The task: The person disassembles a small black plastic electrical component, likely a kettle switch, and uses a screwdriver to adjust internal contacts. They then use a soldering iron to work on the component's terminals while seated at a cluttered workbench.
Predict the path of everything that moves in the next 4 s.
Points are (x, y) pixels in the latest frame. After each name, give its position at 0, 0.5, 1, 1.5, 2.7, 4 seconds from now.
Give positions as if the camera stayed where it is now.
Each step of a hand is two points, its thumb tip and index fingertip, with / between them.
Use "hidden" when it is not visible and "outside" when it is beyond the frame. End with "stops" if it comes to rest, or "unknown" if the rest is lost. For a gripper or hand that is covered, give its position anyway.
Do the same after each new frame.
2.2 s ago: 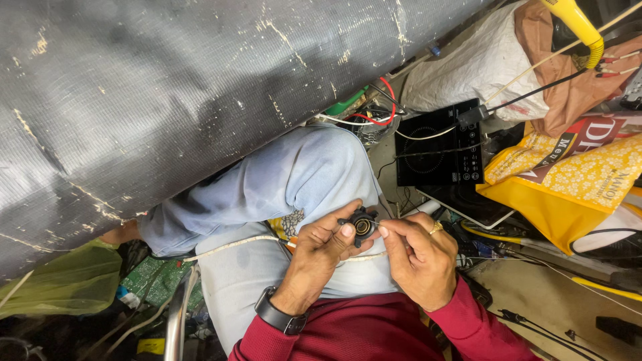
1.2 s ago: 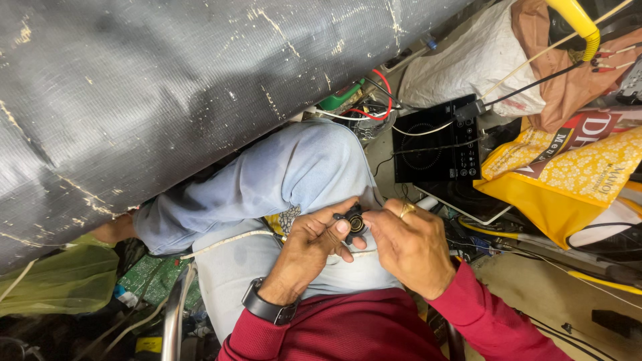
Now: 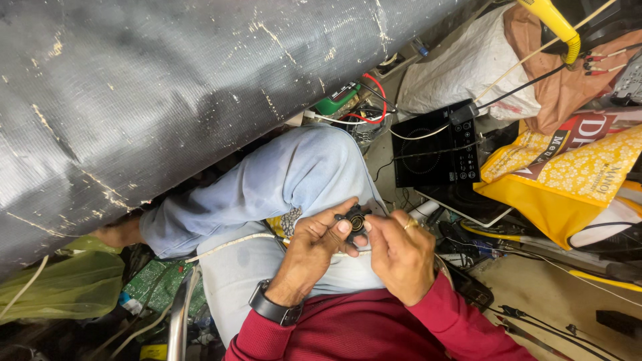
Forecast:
right hand: (370, 223)/(370, 218) (381, 225)/(381, 221) (377, 224)/(376, 217) (372, 221)/(370, 216) (380, 229)/(384, 224) (381, 222)/(375, 216)

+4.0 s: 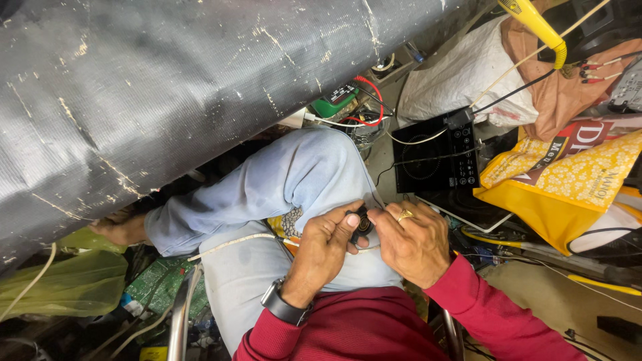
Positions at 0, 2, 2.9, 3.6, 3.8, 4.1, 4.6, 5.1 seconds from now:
small black kettle connector with brass rings: (361, 224) (256, 179) (402, 218) (406, 226) stops
left hand: (357, 217)/(365, 204) (216, 208)/(202, 131) (385, 221)/(401, 198) (388, 231)/(405, 206) (389, 231)/(406, 208) stops

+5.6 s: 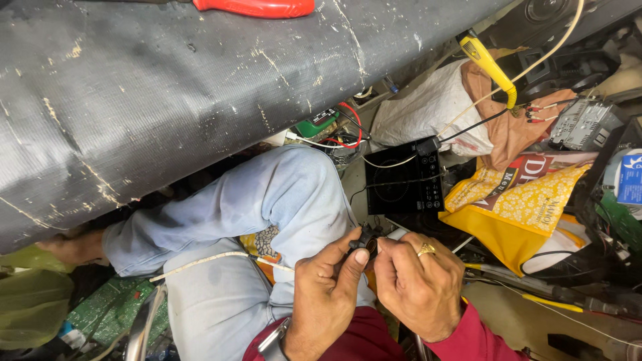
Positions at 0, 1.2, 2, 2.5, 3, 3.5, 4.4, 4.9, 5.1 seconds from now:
left hand: (363, 251)/(360, 230) (350, 247)/(358, 227) (350, 251)/(358, 231) (351, 252)/(360, 232) (352, 253)/(360, 233) (353, 254)/(359, 231) (346, 247)/(354, 229) (348, 247)/(358, 230) (354, 250)/(363, 234)

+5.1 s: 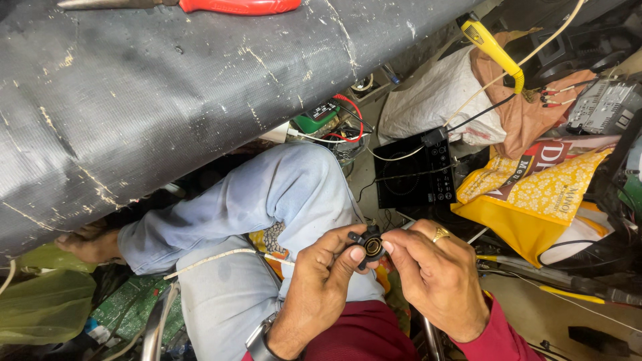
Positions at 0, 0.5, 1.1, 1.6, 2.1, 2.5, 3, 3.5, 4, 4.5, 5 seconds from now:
thin small metal tool: hidden hidden hidden hidden (399, 215) (380, 239) hidden hidden hidden hidden (388, 242)
left hand: (362, 249)/(372, 232) (357, 248)/(358, 225) (365, 258)/(373, 231) (361, 257)/(368, 235) (359, 253)/(362, 227) (364, 256)/(366, 228) (365, 255)/(365, 226) (365, 256)/(366, 228) (367, 257)/(368, 229) (368, 258)/(371, 232) (365, 257)/(366, 230)
right hand: (389, 240)/(389, 234) (392, 247)/(392, 240) (384, 234)/(382, 227) (382, 231)/(381, 224) (404, 229)/(407, 221) (386, 245)/(390, 236) (387, 243)/(391, 234) (387, 244)/(392, 236) (388, 246)/(392, 238) (391, 245)/(394, 239) (394, 249)/(398, 241)

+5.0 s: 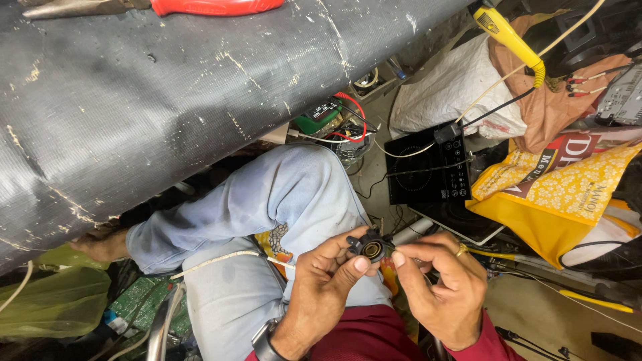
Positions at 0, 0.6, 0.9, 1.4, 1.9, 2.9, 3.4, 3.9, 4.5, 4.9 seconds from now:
small black kettle connector with brass rings: (371, 249) (378, 250) (421, 251) (444, 258) (384, 286) outside (82, 91) (111, 104) (85, 114) (85, 119)
thin small metal tool: (391, 248) (402, 251) (500, 219) (575, 219) (478, 235) (341, 121) (155, 67) (136, 62) (125, 92) (98, 95)
left hand: (367, 261)/(369, 232) (373, 263)/(378, 235) (423, 275)/(402, 213) (448, 272)/(451, 250) (384, 319)/(371, 299) (32, 145)/outside (132, 155)/outside (166, 167)/(25, 55) (154, 154)/(5, 71) (142, 152)/(1, 76)
right hand: (397, 254)/(402, 247) (416, 257)/(426, 250) (506, 232)/(515, 233) (581, 235)/(588, 236) (518, 251)/(512, 248) (375, 149)/(358, 121) (178, 62)/(171, 40) (156, 54)/(142, 30) (148, 91)/(137, 69) (137, 94)/(89, 61)

